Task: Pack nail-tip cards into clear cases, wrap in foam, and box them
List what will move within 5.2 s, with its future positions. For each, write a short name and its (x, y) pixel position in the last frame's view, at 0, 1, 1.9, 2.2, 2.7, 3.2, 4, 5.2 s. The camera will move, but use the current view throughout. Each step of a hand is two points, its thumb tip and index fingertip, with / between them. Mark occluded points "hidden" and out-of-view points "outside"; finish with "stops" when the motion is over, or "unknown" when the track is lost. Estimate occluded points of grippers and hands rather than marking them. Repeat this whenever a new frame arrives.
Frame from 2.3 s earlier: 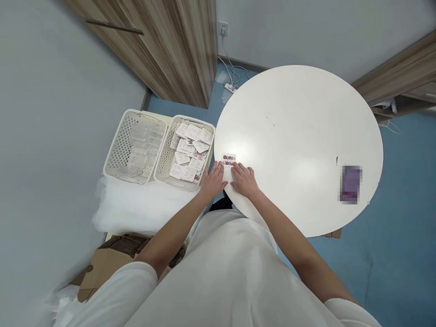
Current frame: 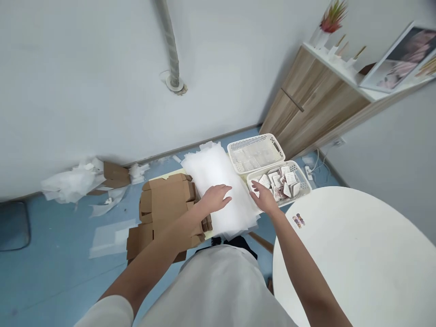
clear hinged plastic case: hidden (234, 163) (245, 192) (276, 246) outside outside outside outside
left hand: (231, 197)/(232, 189) (231, 156)/(233, 152) (241, 195)/(245, 183) (268, 246)/(269, 228) (329, 325)/(331, 320) outside/(348, 326) outside outside
right hand: (252, 192)/(252, 181) (234, 159)/(232, 159) (250, 200)/(249, 195) (288, 270)/(280, 255) outside outside outside outside

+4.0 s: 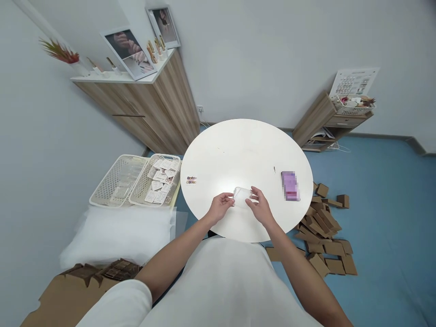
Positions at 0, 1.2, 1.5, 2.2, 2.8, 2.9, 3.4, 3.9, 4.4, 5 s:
clear hinged plastic case: (242, 196) (244, 196) (248, 199) (255, 202) (254, 204) (252, 204) (249, 198) (246, 199) (246, 194) (246, 192)
left hand: (235, 201)/(234, 196) (241, 209)/(239, 186) (244, 213)/(242, 190) (252, 215)/(249, 193) (249, 217)/(246, 201) (248, 218)/(245, 202) (247, 218)/(243, 205) (243, 214)/(238, 202) (242, 211)/(238, 198) (242, 212)/(238, 196)
right hand: (247, 200)/(252, 187) (250, 213)/(250, 191) (253, 214)/(253, 199) (260, 216)/(260, 202) (262, 210)/(259, 200) (260, 202)/(257, 198) (258, 195)/(252, 195) (254, 209)/(253, 202) (250, 205)/(252, 198) (251, 206)/(253, 197)

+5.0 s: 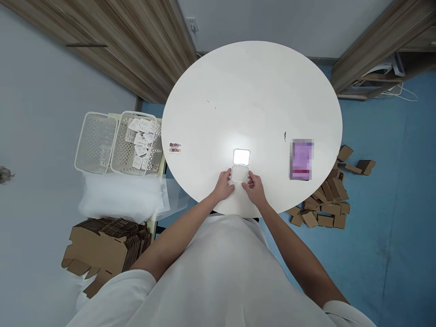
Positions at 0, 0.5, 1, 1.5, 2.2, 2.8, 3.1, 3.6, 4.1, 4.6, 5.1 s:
white card of colored nail tips: (175, 147) (175, 147) (175, 147) (176, 148) (185, 158) (239, 177) (241, 176) (240, 173) (239, 177) (230, 195) (218, 216)
clear hinged plastic case: (240, 166) (241, 166) (241, 166) (241, 166) (241, 166) (241, 166) (241, 166) (241, 166) (239, 168) (232, 186) (223, 205)
left hand: (233, 187)/(231, 169) (212, 187)/(217, 174) (169, 157)/(169, 145) (172, 155)/(172, 142) (179, 166)/(180, 150) (232, 185)/(236, 169) (233, 183)/(237, 167) (232, 181)/(236, 166) (233, 181)/(233, 171) (221, 195)/(224, 181) (207, 216)/(213, 194)
right hand: (244, 184)/(249, 171) (247, 182)/(253, 172) (192, 164)/(192, 154) (184, 156)/(185, 143) (194, 166)/(194, 151) (247, 186)/(247, 171) (248, 183)/(247, 169) (247, 182)/(247, 169) (244, 187)/(248, 170) (238, 206)/(244, 188) (234, 207)/(234, 194)

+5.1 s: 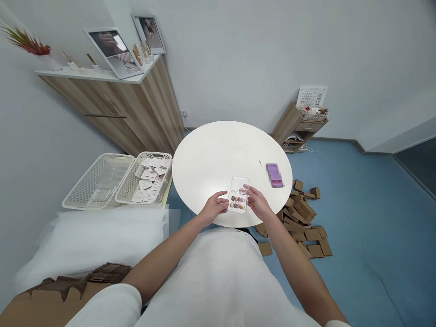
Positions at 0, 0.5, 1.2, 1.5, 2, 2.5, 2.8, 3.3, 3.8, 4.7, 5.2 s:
white card of colored nail tips: (237, 202) (240, 201) (247, 204) (247, 204) (245, 200) (252, 199) (255, 196) (241, 194) (211, 190) (187, 179) (187, 178)
clear hinged plastic case: (238, 194) (239, 200) (247, 204) (247, 204) (245, 200) (252, 199) (256, 196) (242, 194) (211, 190) (187, 178) (187, 178)
left hand: (229, 203)/(228, 193) (230, 202)/(231, 198) (238, 204)/(239, 201) (241, 210)/(243, 211) (243, 209)/(241, 215) (251, 208)/(249, 210) (252, 207)/(244, 197) (243, 205)/(235, 194) (211, 199)/(204, 191) (188, 188)/(183, 179) (187, 197)/(182, 190)
right hand: (247, 190)/(244, 186) (249, 196)/(245, 191) (259, 209)/(258, 203) (257, 210)/(258, 204) (253, 206)/(255, 197) (260, 205)/(260, 197) (262, 203)/(261, 195) (251, 201)/(248, 192) (220, 195)/(218, 187) (190, 189)/(190, 180) (203, 194)/(202, 185)

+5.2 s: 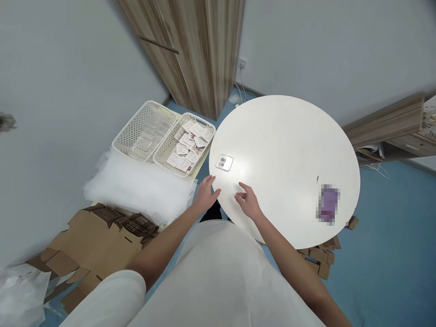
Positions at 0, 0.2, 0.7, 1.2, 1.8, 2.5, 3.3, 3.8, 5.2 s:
thin white foam sheet: hidden hidden hidden (149, 186) (149, 186) (144, 187) (178, 174) (239, 180) (263, 196)
left hand: (219, 189)/(216, 177) (223, 207)/(221, 197) (209, 234)/(209, 218) (165, 248)/(166, 234) (158, 209)/(161, 204) (147, 210)/(152, 204) (179, 213)/(169, 197) (240, 212)/(227, 187) (263, 220)/(266, 204)
right hand: (237, 196)/(239, 183) (246, 214)/(244, 203) (227, 227)/(223, 217) (176, 236)/(178, 224) (175, 196)/(173, 185) (161, 190)/(156, 190) (213, 220)/(195, 206) (270, 222)/(270, 206) (280, 217)/(283, 204)

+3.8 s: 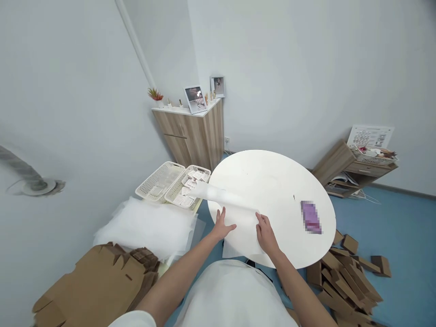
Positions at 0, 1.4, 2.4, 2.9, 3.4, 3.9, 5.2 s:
white card of colored nail tips: (220, 194) (220, 194) (220, 194) (220, 193) (248, 203) (268, 218) (264, 224)
clear hinged plastic case: (220, 194) (220, 194) (220, 194) (220, 193) (248, 203) (268, 217) (264, 225)
thin white foam sheet: (233, 205) (260, 225) (256, 226) (256, 226) (256, 226) (256, 226) (263, 225)
left hand: (235, 225)/(223, 208) (261, 239)/(260, 224) (218, 204)/(213, 196) (216, 199)/(216, 196) (241, 212)/(243, 207) (262, 229)/(262, 223) (249, 233)/(252, 234)
right hand: (260, 226)/(256, 212) (277, 236)/(276, 224) (233, 213)/(240, 202) (224, 198)/(223, 196) (251, 215)/(252, 208) (272, 232)/(270, 225) (274, 253)/(273, 242)

